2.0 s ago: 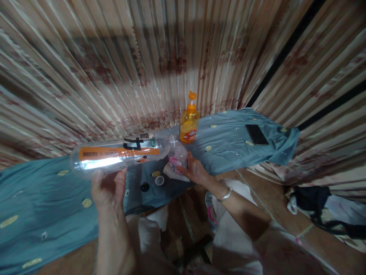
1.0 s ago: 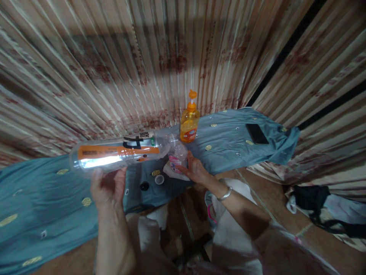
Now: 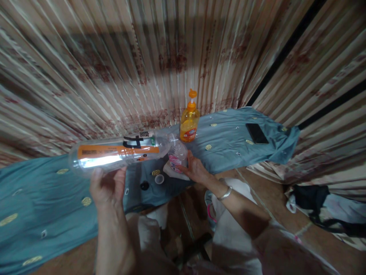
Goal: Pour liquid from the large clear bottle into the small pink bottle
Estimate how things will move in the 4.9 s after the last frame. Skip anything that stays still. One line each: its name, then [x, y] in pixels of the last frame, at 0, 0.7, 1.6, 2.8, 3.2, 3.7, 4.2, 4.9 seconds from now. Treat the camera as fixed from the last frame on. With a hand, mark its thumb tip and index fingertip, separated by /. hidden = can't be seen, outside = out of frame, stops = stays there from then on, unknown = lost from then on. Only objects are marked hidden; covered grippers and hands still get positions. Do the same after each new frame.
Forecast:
left hand: [103, 164]/[104, 153] [103, 166]/[96, 152] [103, 165]/[95, 148] stops

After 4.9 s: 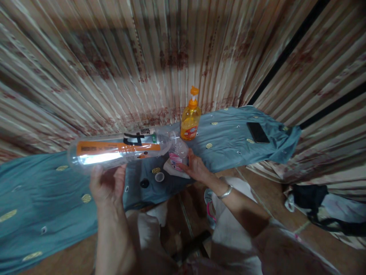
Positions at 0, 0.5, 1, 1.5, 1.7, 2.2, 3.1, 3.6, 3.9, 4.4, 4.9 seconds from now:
left hand: [103, 162]/[94, 145] [103, 163]/[93, 145] [103, 163]/[95, 145] [103, 162]/[99, 149] [104, 162]/[102, 151] [105, 162]/[96, 147] [103, 162]/[96, 144] [103, 163]/[97, 149] [102, 162]/[96, 148] [104, 162]/[100, 150] [103, 162]/[94, 144]

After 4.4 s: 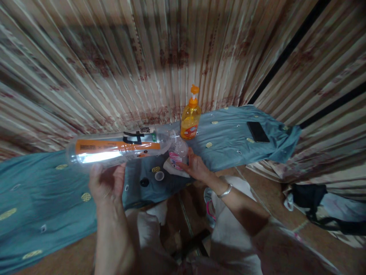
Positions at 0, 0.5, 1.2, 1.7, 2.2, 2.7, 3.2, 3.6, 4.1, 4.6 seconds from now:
left hand: [104, 160]/[99, 148] [102, 160]/[94, 143] [103, 161]/[97, 146] [105, 159]/[103, 148] [103, 161]/[95, 144] [100, 161]/[93, 147] [101, 161]/[95, 147] [101, 160]/[99, 151] [100, 161]/[97, 150] [101, 159]/[94, 146]

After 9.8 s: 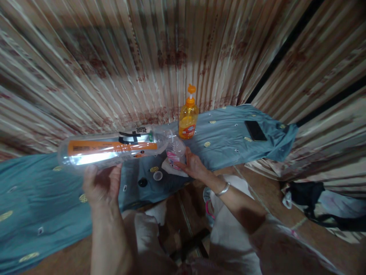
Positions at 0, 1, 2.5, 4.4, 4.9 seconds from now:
left hand: [99, 161]/[95, 148] [99, 162]/[90, 145] [98, 163]/[86, 143] [98, 164]/[97, 156] [99, 164]/[98, 156]

